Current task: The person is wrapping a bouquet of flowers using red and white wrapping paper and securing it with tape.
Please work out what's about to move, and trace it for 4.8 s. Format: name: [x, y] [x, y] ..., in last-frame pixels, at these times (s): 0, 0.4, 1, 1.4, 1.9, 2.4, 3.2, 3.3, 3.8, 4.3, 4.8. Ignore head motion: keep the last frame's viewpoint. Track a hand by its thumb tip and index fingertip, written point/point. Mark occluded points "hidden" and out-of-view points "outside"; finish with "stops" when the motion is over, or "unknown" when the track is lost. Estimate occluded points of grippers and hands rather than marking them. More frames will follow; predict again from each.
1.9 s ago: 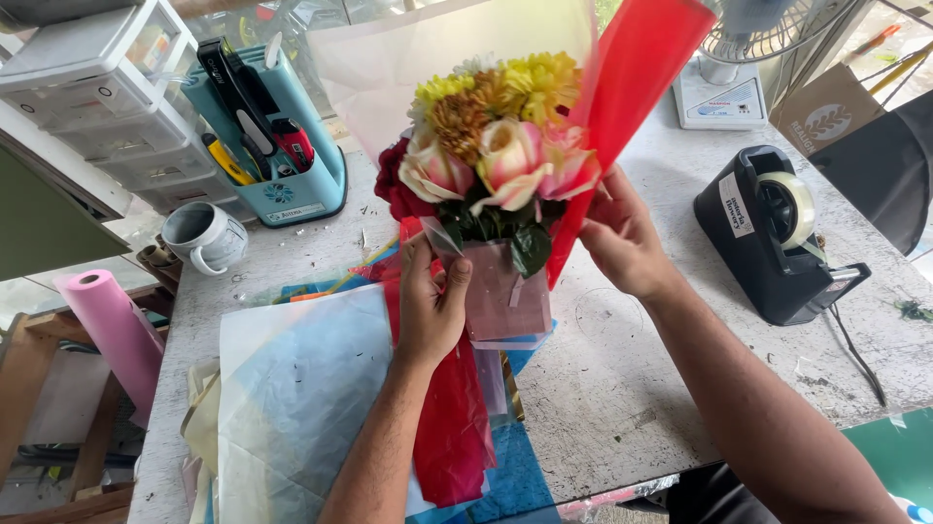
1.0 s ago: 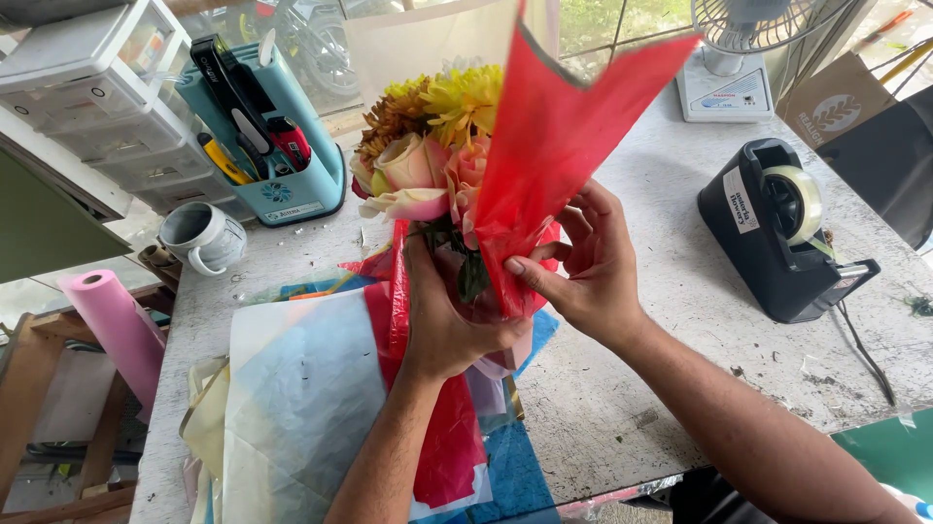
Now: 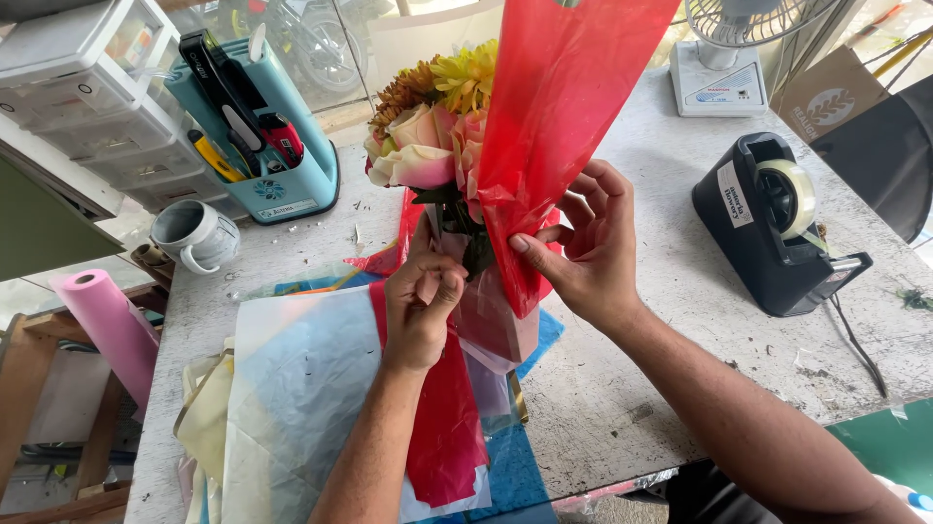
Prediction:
flower bouquet in white wrap: [445, 160] [440, 161] [439, 160] [438, 161] [435, 170] [457, 172] [462, 167] [467, 167] [473, 178] stops
folded red wrapping paper: [554, 124] [549, 124] [551, 122] [547, 122] [546, 140] [591, 159] [618, 144] [628, 146] [659, 163] [665, 170] [631, 153]
left hand: [464, 270]/[469, 279] [442, 272]/[468, 302] [475, 282]/[487, 300] [514, 299]/[422, 211] [524, 304]/[422, 209] [526, 308]/[440, 231] [510, 288]/[423, 249] [512, 289]/[428, 247] stops
right hand: [513, 237]/[581, 160] [508, 241]/[578, 162] [508, 241]/[578, 162] [506, 244]/[575, 163] [518, 236]/[577, 163] [534, 239]/[598, 215] [645, 141]/[623, 136] [667, 130]/[659, 154] [676, 175]/[691, 95] [675, 178]/[706, 137] [681, 141]/[708, 179]

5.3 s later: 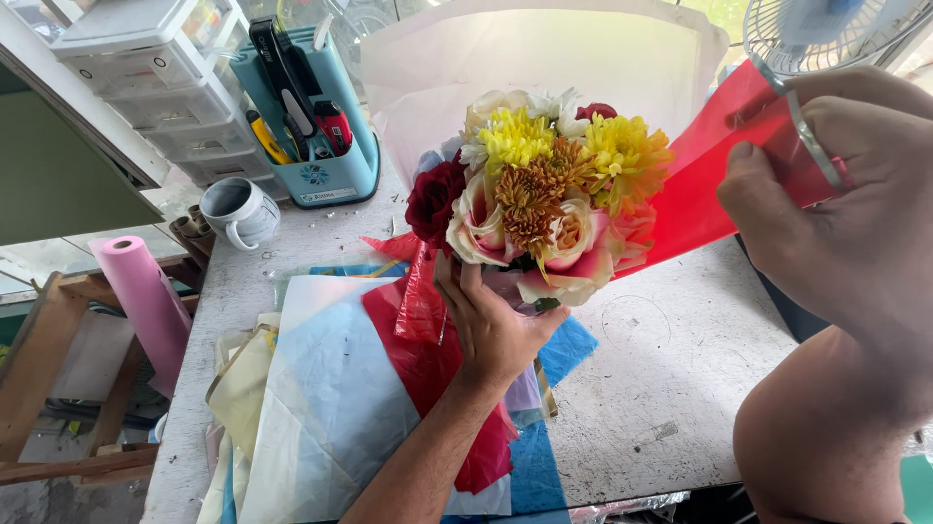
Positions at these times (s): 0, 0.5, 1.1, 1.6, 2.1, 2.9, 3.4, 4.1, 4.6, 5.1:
flower bouquet in white wrap: [535, 189] [536, 193] [519, 187] [493, 188] [507, 210] [462, 202] [471, 199] [485, 205] [458, 207] [432, 206]
folded red wrapping paper: [707, 182] [701, 176] [707, 195] [608, 231] [605, 201] [451, 138] [437, 143] [439, 154] [448, 151] [435, 151]
left hand: [563, 298]/[480, 247] [572, 292]/[477, 246] [552, 296]/[466, 238] [542, 319]/[519, 258] [548, 350]/[507, 232] [502, 301]/[459, 212] [488, 290]/[469, 222] [482, 304]/[500, 245] [496, 301]/[499, 244] [506, 300]/[474, 229]
right hand: [761, 155]/[792, 206] [748, 144]/[773, 185] [730, 275]/[800, 115] [696, 153]/[728, 116] [658, 98]/[689, 96] [528, 217]/[549, 151] [519, 273]/[495, 196] [533, 317]/[487, 209] [550, 301]/[517, 228] [542, 304]/[539, 259]

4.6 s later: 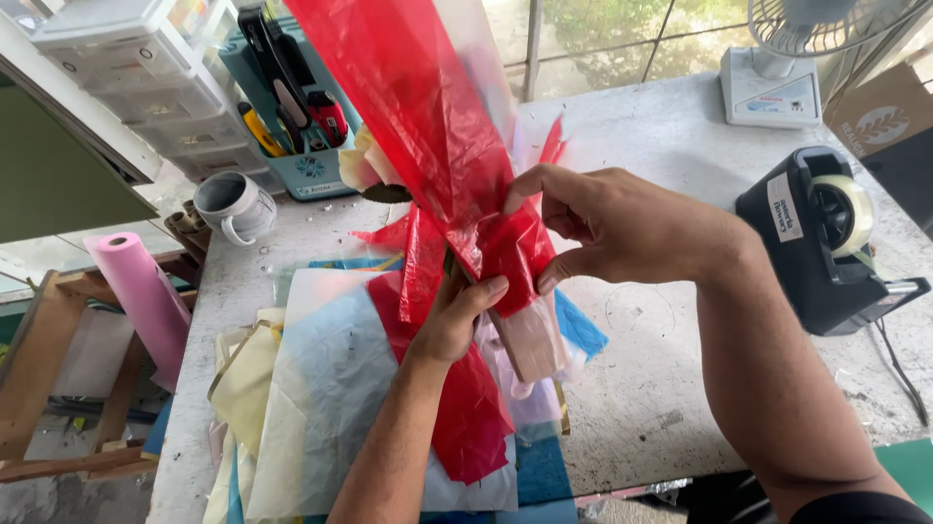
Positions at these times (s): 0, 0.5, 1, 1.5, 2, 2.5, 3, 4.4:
flower bouquet in white wrap: [452, 189] [425, 190] [410, 192] [412, 185] [411, 193] [443, 175] [488, 181] [451, 181]
folded red wrapping paper: [437, 131] [424, 131] [416, 127] [433, 127] [403, 128] [522, 139] [660, 136] [443, 137]
left hand: [494, 285]/[496, 226] [505, 284]/[469, 212] [505, 280]/[479, 212] [511, 284]/[466, 210] [510, 271]/[466, 211] [541, 290]/[482, 246] [557, 281]/[484, 235] [506, 274]/[454, 197]
right hand: [549, 283]/[512, 208] [540, 286]/[536, 239] [523, 296]/[528, 209] [526, 294]/[538, 223] [535, 296]/[533, 214] [479, 251]/[533, 78] [643, 159]/[620, 128] [497, 229]/[480, 124]

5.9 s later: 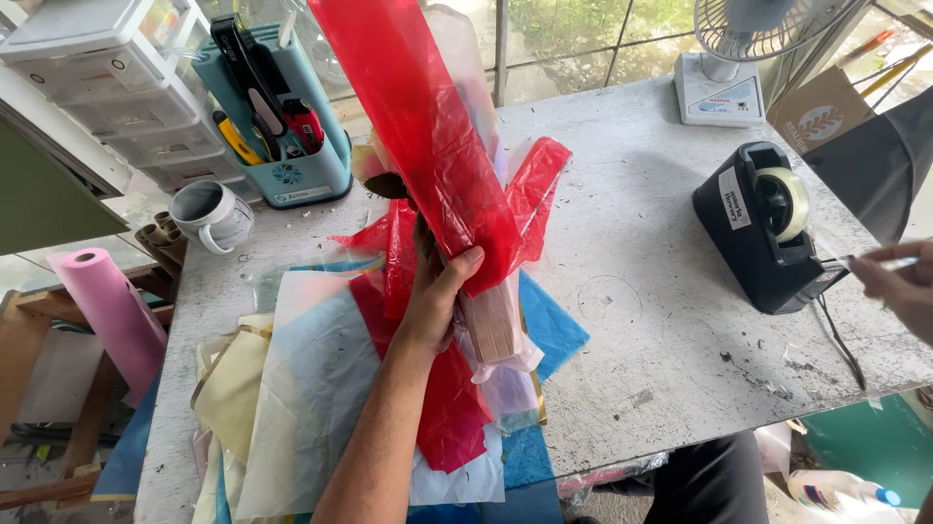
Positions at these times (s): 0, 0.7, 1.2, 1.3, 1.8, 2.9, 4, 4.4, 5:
flower bouquet in white wrap: [437, 182] [428, 174] [442, 167] [447, 171] [441, 167] [443, 163] [435, 160] [429, 163] [408, 162]
folded red wrapping paper: [430, 131] [447, 129] [499, 140] [503, 141] [508, 147] [519, 134] [509, 135] [506, 141] [474, 126]
left hand: [473, 256]/[444, 197] [484, 262]/[440, 198] [511, 279]/[429, 198] [513, 282]/[429, 198] [516, 288]/[428, 192] [514, 287]/[422, 188] [513, 291]/[421, 187] [511, 289]/[427, 191] [501, 281]/[418, 186]
right hand: [861, 261]/[873, 255] [769, 309]/[769, 302] [545, 105]/[543, 105] [549, 101]/[540, 102] [561, 94]/[555, 94] [579, 124]/[558, 66] [570, 106]/[558, 98] [542, 104]/[560, 40] [574, 104]/[588, 99]

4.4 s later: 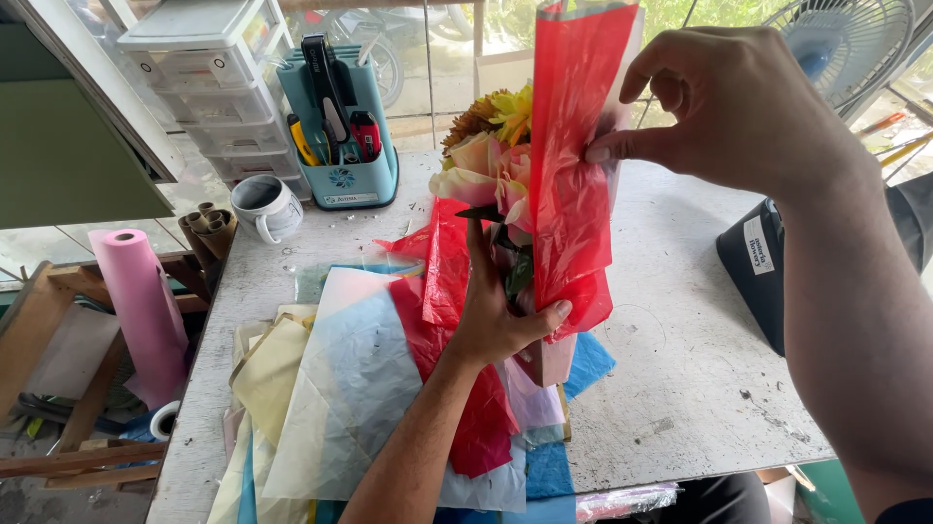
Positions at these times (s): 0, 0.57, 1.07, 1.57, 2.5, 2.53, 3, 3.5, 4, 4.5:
flower bouquet in white wrap: [500, 186] [479, 183] [475, 195] [474, 192] [509, 204] [522, 205] [591, 228] [564, 218] [455, 206] [442, 209]
folded red wrapping paper: [574, 175] [545, 158] [513, 170] [486, 165] [510, 192] [517, 192] [609, 217] [575, 213] [468, 171] [453, 174]
left hand: [561, 308]/[492, 211] [551, 300]/[482, 206] [549, 303]/[476, 216] [537, 300]/[478, 222] [535, 332]/[536, 269] [534, 338]/[544, 279] [544, 356]/[572, 286] [547, 342]/[556, 259] [525, 301]/[506, 243] [522, 296]/[498, 238]
right hand: [612, 147]/[636, 96] [644, 150]/[656, 147] [568, 271]/[588, 280] [569, 307]/[581, 299] [624, 174]/[638, 122] [643, 153]/[663, 96] [736, 106]/[751, 63] [693, 178]/[709, 160] [554, 283]/[548, 266] [565, 288]/[554, 276]

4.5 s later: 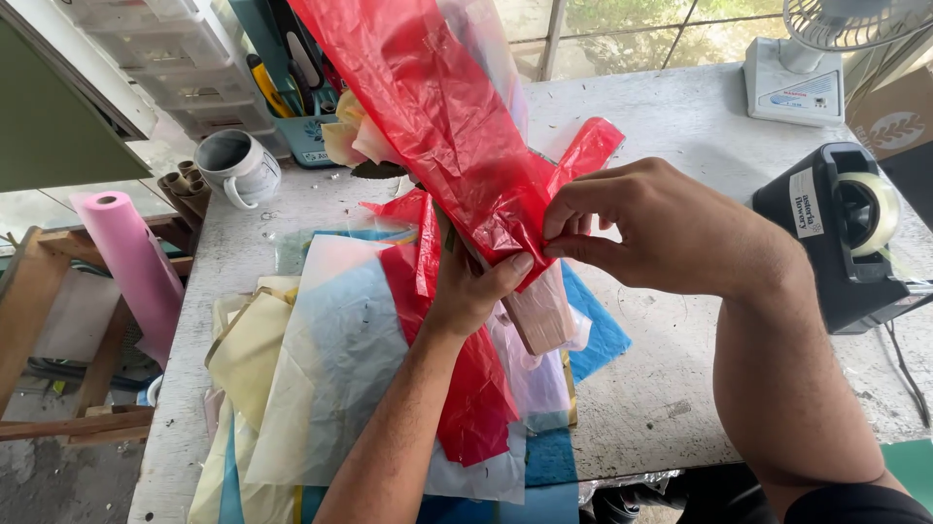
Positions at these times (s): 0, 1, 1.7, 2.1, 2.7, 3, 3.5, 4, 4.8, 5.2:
flower bouquet in white wrap: [423, 160] [403, 162] [425, 150] [439, 145] [445, 147] [447, 147] [450, 148] [456, 145] [441, 146] [446, 150]
folded red wrapping paper: [430, 116] [396, 118] [405, 111] [421, 106] [423, 109] [425, 110] [426, 106] [429, 104] [442, 116] [449, 117]
black tape dispenser: [838, 237] [838, 237] [838, 237] [838, 237] [835, 225] [816, 221] [767, 194] [745, 176] [679, 146] [679, 146]
left hand: [519, 260]/[491, 192] [506, 249]/[488, 205] [502, 256]/[463, 186] [510, 263]/[473, 191] [512, 264]/[493, 204] [514, 267]/[495, 205] [514, 270]/[500, 214] [517, 271]/[505, 216] [517, 265]/[474, 181] [519, 265]/[472, 180]
right hand: [566, 254]/[553, 240] [525, 276]/[551, 245] [797, 122]/[810, 101] [869, 156]/[893, 159] [803, 196]/[871, 136] [787, 182]/[845, 123] [741, 166]/[791, 104] [730, 178]/[781, 96] [714, 131]/[740, 107] [709, 134]/[722, 113]

